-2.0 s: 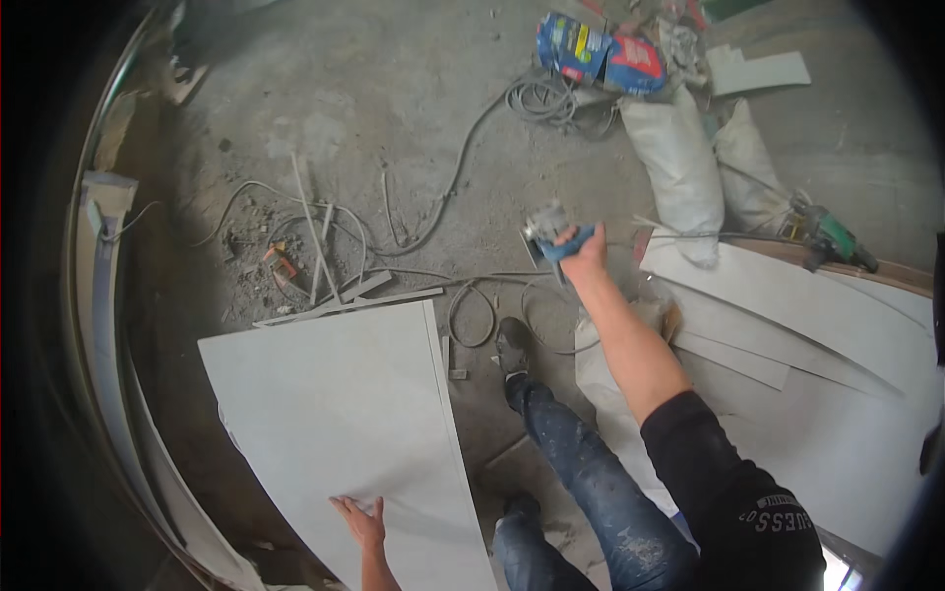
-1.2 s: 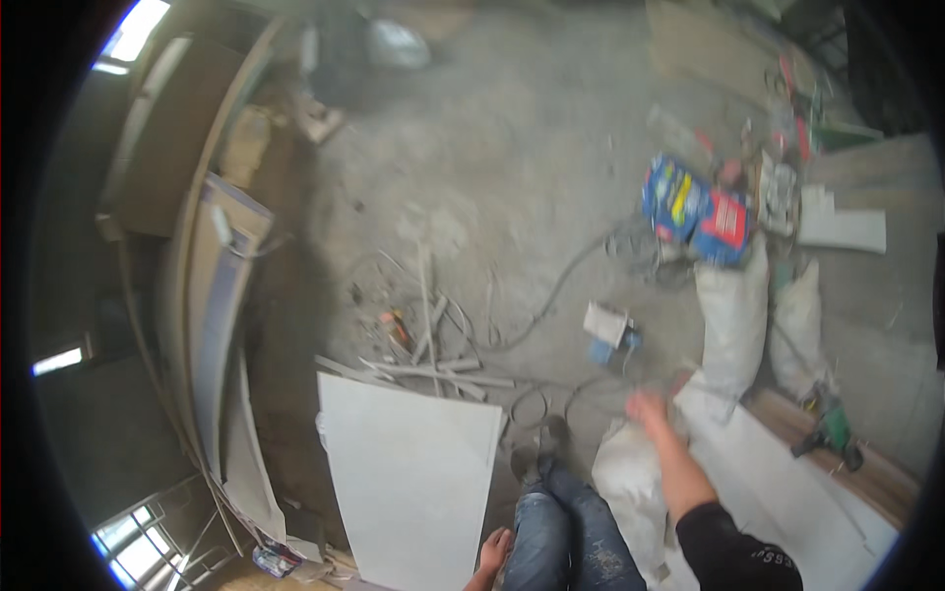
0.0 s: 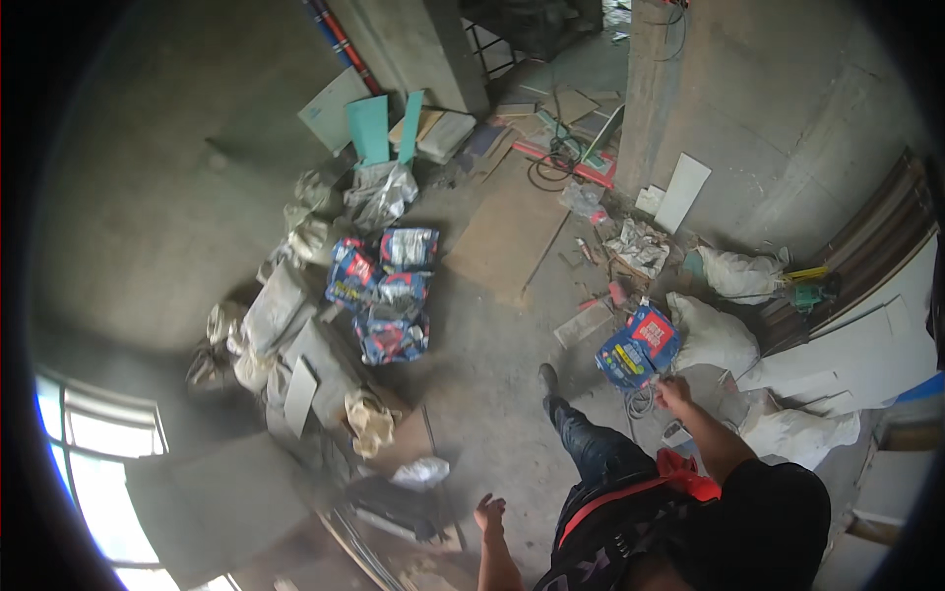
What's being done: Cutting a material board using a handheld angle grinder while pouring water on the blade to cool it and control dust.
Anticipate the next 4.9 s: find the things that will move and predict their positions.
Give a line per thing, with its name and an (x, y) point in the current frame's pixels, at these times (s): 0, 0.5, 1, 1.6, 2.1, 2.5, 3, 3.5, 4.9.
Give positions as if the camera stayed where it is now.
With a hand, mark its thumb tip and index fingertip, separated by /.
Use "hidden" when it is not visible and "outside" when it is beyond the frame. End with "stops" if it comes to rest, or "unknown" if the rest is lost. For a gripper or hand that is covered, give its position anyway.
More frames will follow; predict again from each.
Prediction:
left hand: (501, 494)/(493, 486) (443, 355)/(443, 356) (413, 199)/(412, 194) (445, 108)/(445, 114) (499, 55)/(500, 58) (543, 17)/(543, 19) (580, 13)/(580, 16) outside outside
right hand: (659, 375)/(659, 382) (541, 240)/(549, 246) (562, 217)/(562, 223) (561, 101)/(561, 108) (579, 73)/(580, 79) (606, 58)/(605, 60) (665, 33)/(666, 34) (665, 10)/(664, 11) outside

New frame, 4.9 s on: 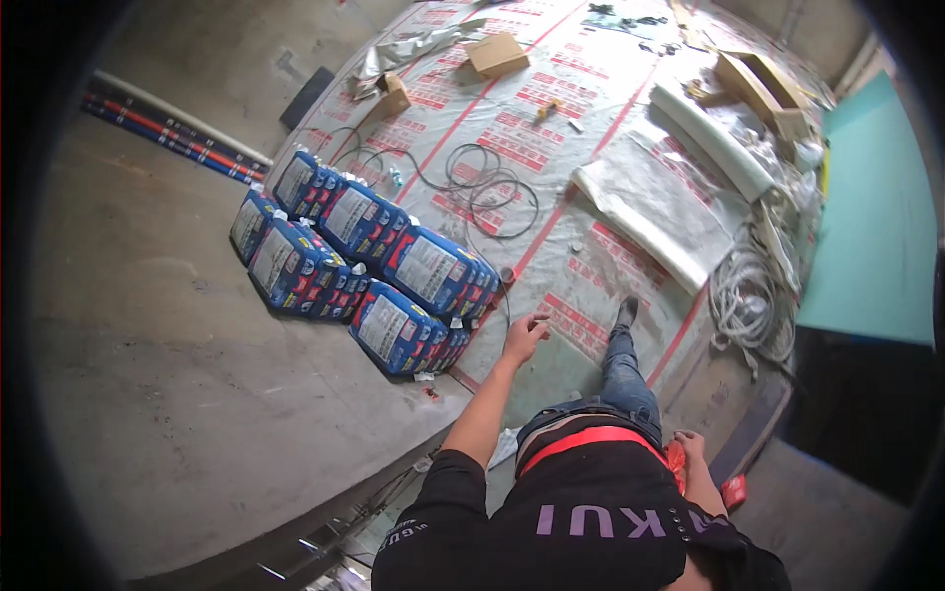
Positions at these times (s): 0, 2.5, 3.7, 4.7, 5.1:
clear plastic water bottle: hidden (390, 183) (505, 27) (585, 115) (681, 210)
green bottle cap: hidden hidden (515, 23) (587, 115) hidden
left hand: (542, 328)/(545, 319) (400, 183)/(399, 191) (503, 25)/(514, 25) (566, 117)/(591, 130) (669, 202)/(691, 219)
right hand: (678, 429)/(676, 429) (477, 141)/(480, 145) (493, 32)/(506, 29) (586, 107)/(588, 119) (688, 200)/(705, 202)

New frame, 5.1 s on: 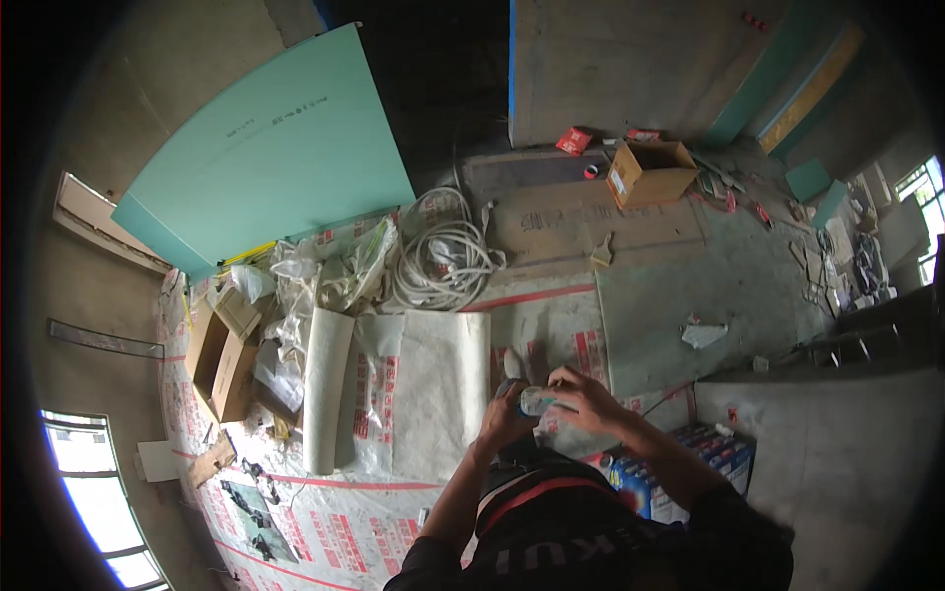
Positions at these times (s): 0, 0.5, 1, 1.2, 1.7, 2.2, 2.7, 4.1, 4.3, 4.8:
clear plastic water bottle: (534, 400) (527, 202) (456, 90) (443, 57) (428, 23) (404, 17) (421, 16) (447, 18) stops
left hand: (540, 417)/(531, 386) (528, 214)/(522, 192) (471, 88)/(451, 88) (454, 56)/(437, 61) (432, 24)/(424, 24) (412, 15)/(402, 19) (429, 12)/(419, 19) (449, 18)/(441, 21) stops
right hand: (555, 409)/(542, 393) (588, 172)/(588, 171) (535, 107)/(539, 115) (482, 43)/(486, 49) (474, 24)/(480, 28) (467, 17)/(471, 20) outside (443, 6)/(443, 6) stops

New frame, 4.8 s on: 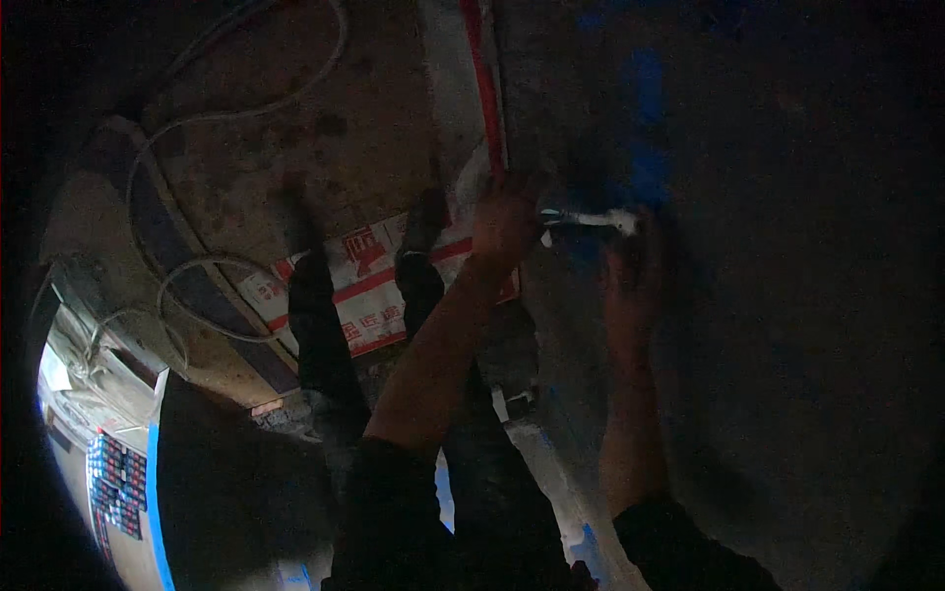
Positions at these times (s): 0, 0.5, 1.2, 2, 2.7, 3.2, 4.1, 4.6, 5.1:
clear plastic water bottle: (534, 214) (541, 210) (544, 205) (542, 207) (539, 202) (495, 235) hidden hidden hidden
left hand: (535, 219)/(542, 173) (532, 210)/(546, 171) (535, 207)/(543, 167) (534, 213)/(548, 168) (525, 204)/(541, 167) (486, 236)/(485, 201) unknown
right hand: (621, 238)/(636, 214) (624, 241)/(638, 210) (618, 238)/(632, 208) (614, 239)/(633, 214) (613, 232)/(635, 227) (546, 328)/(555, 305) (155, 455)/(172, 366) unknown

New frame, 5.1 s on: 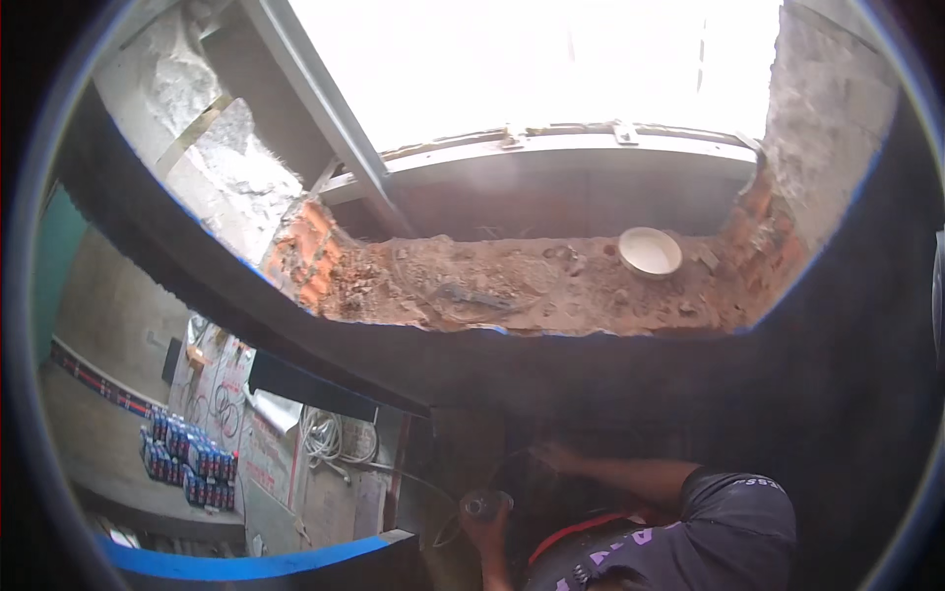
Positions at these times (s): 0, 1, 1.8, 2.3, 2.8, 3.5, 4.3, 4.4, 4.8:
clear plastic water bottle: (480, 507) (364, 489) (222, 448) (203, 473) (192, 514) (191, 558) (185, 574) (186, 576) outside
left hand: (506, 501)/(481, 495) (376, 486)/(363, 479) (273, 500)/(279, 500) (280, 541)/(286, 541) (218, 547)/(221, 546) (190, 562)/(193, 560) (188, 578)/(191, 578) (188, 581)/(191, 580) outside
right hand: (530, 451)/(534, 452) (359, 490)/(348, 481) (223, 453)/(221, 448) (203, 475)/(203, 472) (192, 516)/(194, 517) (192, 559)/(192, 563) (186, 574)/(188, 580) (187, 576)/(189, 582) outside

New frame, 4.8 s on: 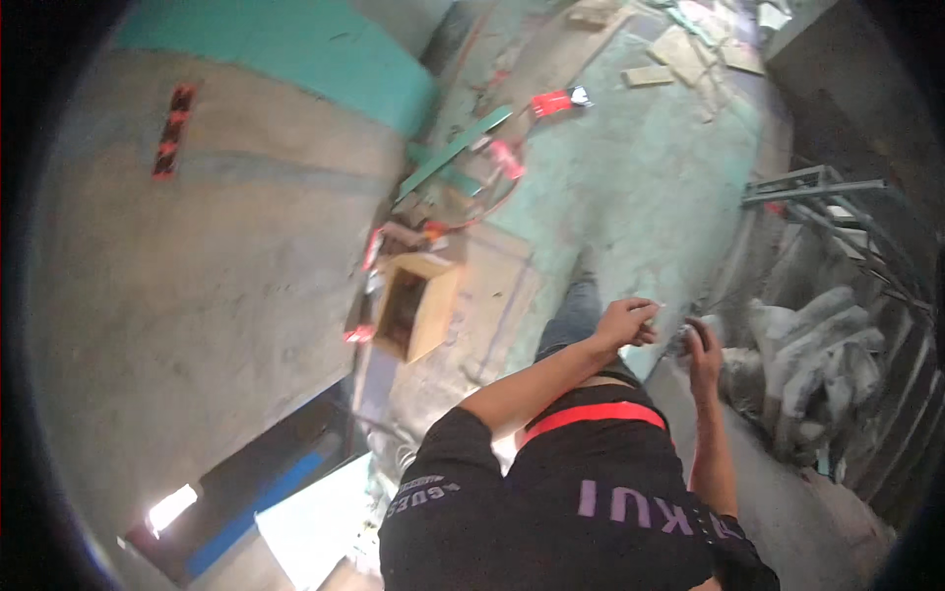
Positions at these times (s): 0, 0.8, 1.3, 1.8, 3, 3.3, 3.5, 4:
clear plastic water bottle: (690, 340) (659, 75) outside outside outside outside outside outside
green bottle cap: hidden (764, 150) (783, 62) hidden hidden hidden hidden hidden
left hand: (650, 305)/(651, 305) (655, 61)/(655, 66) outside outside outside outside outside outside
right hand: (685, 332)/(683, 319) (760, 146)/(756, 143) (776, 58)/(777, 59) (777, 6)/(778, 12) outside outside unknown

